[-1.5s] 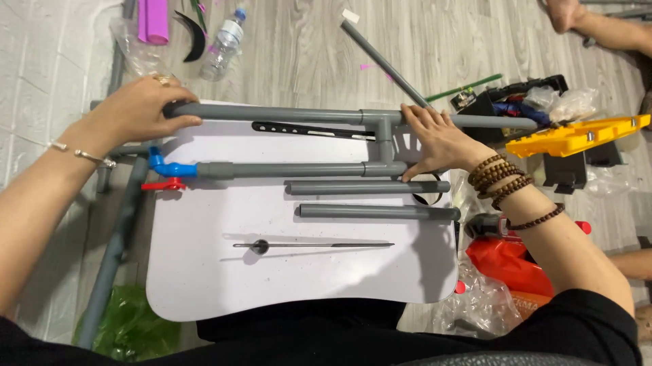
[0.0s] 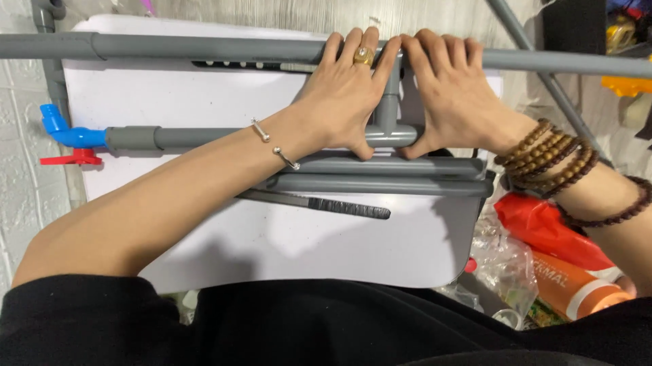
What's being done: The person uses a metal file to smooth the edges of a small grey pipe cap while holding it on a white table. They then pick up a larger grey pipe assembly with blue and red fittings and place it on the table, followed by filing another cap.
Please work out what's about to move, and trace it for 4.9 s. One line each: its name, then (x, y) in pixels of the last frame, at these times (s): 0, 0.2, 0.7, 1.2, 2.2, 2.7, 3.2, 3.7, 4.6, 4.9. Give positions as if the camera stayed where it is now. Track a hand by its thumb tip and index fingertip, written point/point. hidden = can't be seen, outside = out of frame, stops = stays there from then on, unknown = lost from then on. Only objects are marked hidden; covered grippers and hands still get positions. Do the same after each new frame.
grey pipe assembly with blue and red tap: (295, 91) (298, 98) (298, 86) (281, 114) (294, 97) (293, 120) (301, 102) stops
left hand: (365, 155)/(388, 38) (367, 154)/(389, 39) (374, 139)/(396, 37) (317, 134)/(321, 64) (182, 169)/(156, 138) (215, 170)/(177, 114) (364, 154)/(370, 44) (363, 157)/(384, 46) (367, 155)/(387, 42) (369, 149)/(393, 47)
right hand: (403, 149)/(407, 36) (405, 152)/(409, 39) (415, 136)/(418, 32) (421, 145)/(440, 55) (468, 138)/(478, 109) (439, 166)/(465, 88) (400, 164)/(411, 45) (398, 164)/(409, 45) (397, 155)/(412, 44) (399, 154)/(414, 49)

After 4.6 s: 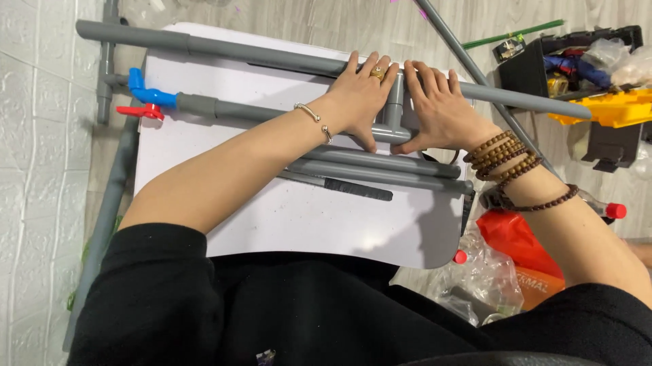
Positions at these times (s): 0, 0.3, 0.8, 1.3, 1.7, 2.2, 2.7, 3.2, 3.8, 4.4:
grey pipe assembly with blue and red tap: (321, 97) (325, 93) (324, 90) (323, 89) (323, 89) (334, 92) (348, 83) (350, 73) (334, 96) (333, 115)
left hand: (370, 153)/(391, 64) (372, 148)/(396, 66) (368, 149)/(392, 63) (376, 149)/(403, 61) (256, 130)/(261, 90) (225, 122)/(208, 79) (226, 107)/(196, 82) (217, 101)/(189, 84) (225, 128)/(202, 101) (279, 88)/(268, 64)
right hand: (396, 152)/(410, 65) (397, 151)/(411, 68) (397, 147)/(408, 65) (396, 149)/(409, 63) (425, 163)/(438, 122) (432, 151)/(437, 126) (445, 133)/(459, 116) (459, 132)/(475, 117) (433, 147)/(442, 129) (464, 111)/(467, 91)

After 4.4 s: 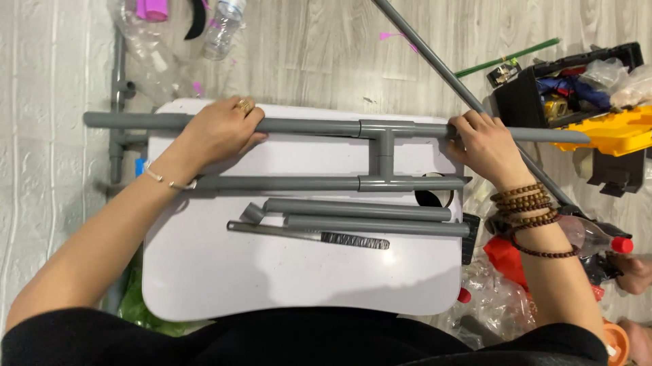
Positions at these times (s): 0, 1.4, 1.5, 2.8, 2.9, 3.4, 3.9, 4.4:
grey pipe assembly with blue and red tap: (321, 155) (325, 147) (322, 143) (309, 128) stops
metal file blade with black handle: (309, 235) (309, 235) (309, 235) (298, 234) (303, 236) (296, 237) (283, 215) (285, 214)
small grey pipe cap: (252, 213) (252, 213) (252, 213) (235, 231) (237, 236) (241, 253) (232, 236) (245, 225)
left hand: (264, 137)/(252, 114) (283, 128)/(263, 104) (278, 127)/(259, 103) (239, 245)/(230, 221) (243, 249)/(233, 227) (242, 271)/(238, 234) (232, 250)/(228, 226) (243, 235)/(241, 215)
right hand: (453, 142)/(454, 123) (448, 144)/(453, 127) (451, 141)/(461, 104) (347, 247)/(338, 235) (351, 250)/(344, 237) (350, 260)/(347, 244) (338, 249)/(327, 239) (319, 266)/(307, 253)

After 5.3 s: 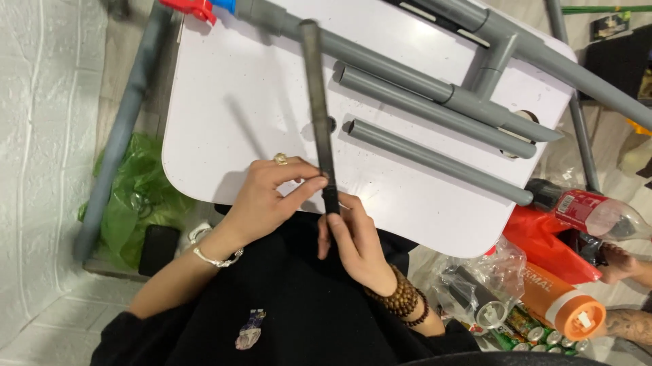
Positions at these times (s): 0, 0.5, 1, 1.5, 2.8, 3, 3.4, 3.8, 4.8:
grey pipe assembly with blue and red tap: (418, 33) (418, 33) (418, 33) (418, 33) outside outside outside outside (623, 55)
metal file blade with black handle: (323, 132) (315, 167) (327, 149) (330, 149) (339, 162) stops
short grey pipe: (439, 163) (463, 172) (441, 172) (429, 176) (467, 220) stops
left hand: (323, 181)/(325, 185) (293, 190)/(298, 170) (320, 161)/(348, 141) (332, 166)/(344, 149) outside outside outside (588, 122)/(586, 82) outside
right hand: (334, 215)/(322, 194) (497, 211)/(509, 188) (471, 223)/(493, 206) (461, 227)/(482, 208) (471, 205)/(485, 187) (468, 190)/(487, 160) (530, 156)/(546, 96) (621, 204)/outside (635, 148)/(620, 117)

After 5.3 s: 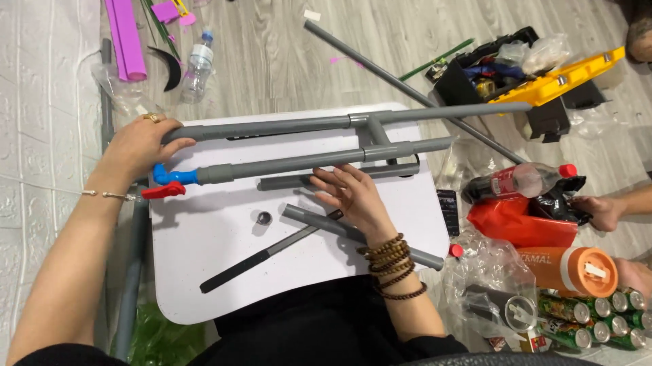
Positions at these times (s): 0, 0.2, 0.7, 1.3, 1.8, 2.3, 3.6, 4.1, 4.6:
grey pipe assembly with blue and red tap: (321, 142) (317, 138) (326, 132) (334, 128) (353, 133) (359, 123) stops
short grey pipe: (362, 236) (362, 236) (362, 236) (362, 236) (345, 227) (348, 215) stops
left hand: (192, 143)/(177, 133) (190, 147)/(177, 133) (118, 142)/(131, 139) (141, 144)/(132, 136) (173, 171)/(155, 144) (113, 200)/(111, 197) (296, 327)/(274, 298) unknown
right hand: (339, 172)/(329, 166) (343, 182)/(336, 167) (393, 169)/(397, 144) (373, 211)/(368, 179) (357, 242)/(346, 215) (353, 224)/(348, 194) (372, 338)/(359, 307) (403, 338)/(396, 347) (285, 333)/(282, 335)

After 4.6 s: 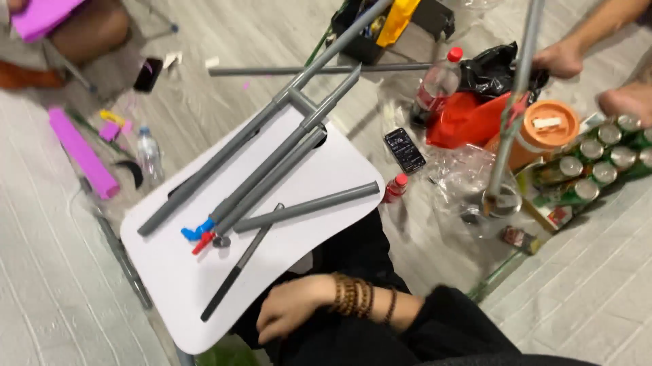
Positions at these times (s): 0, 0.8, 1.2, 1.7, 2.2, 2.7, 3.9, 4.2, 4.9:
metal file blade with black handle: (242, 262) (242, 262) (242, 262) (242, 262) (242, 262) (252, 278) (269, 233) (265, 235) (268, 240)
small grey pipe cap: (222, 242) (222, 242) (222, 242) (222, 242) (209, 260) (185, 283) (240, 254) stops
short grey pipe: (308, 206) (308, 206) (308, 206) (319, 201) (283, 200) stops
left hand: outside/(259, 350) (275, 327)/(280, 316) (292, 314)/(294, 302) (227, 266)/(203, 249) (209, 267)/(191, 256) (181, 299)/(167, 284) (238, 271)/(218, 263) (239, 266)/(222, 261) (231, 268)/(225, 265)
right hand: (263, 340)/(273, 341) (247, 338)/(243, 351) (297, 237)/(287, 232) (327, 204)/(310, 191) (276, 271)/(263, 262) (214, 341)/(216, 340) (312, 266)/(298, 248) (304, 266)/(291, 260) (307, 275)/(292, 261)

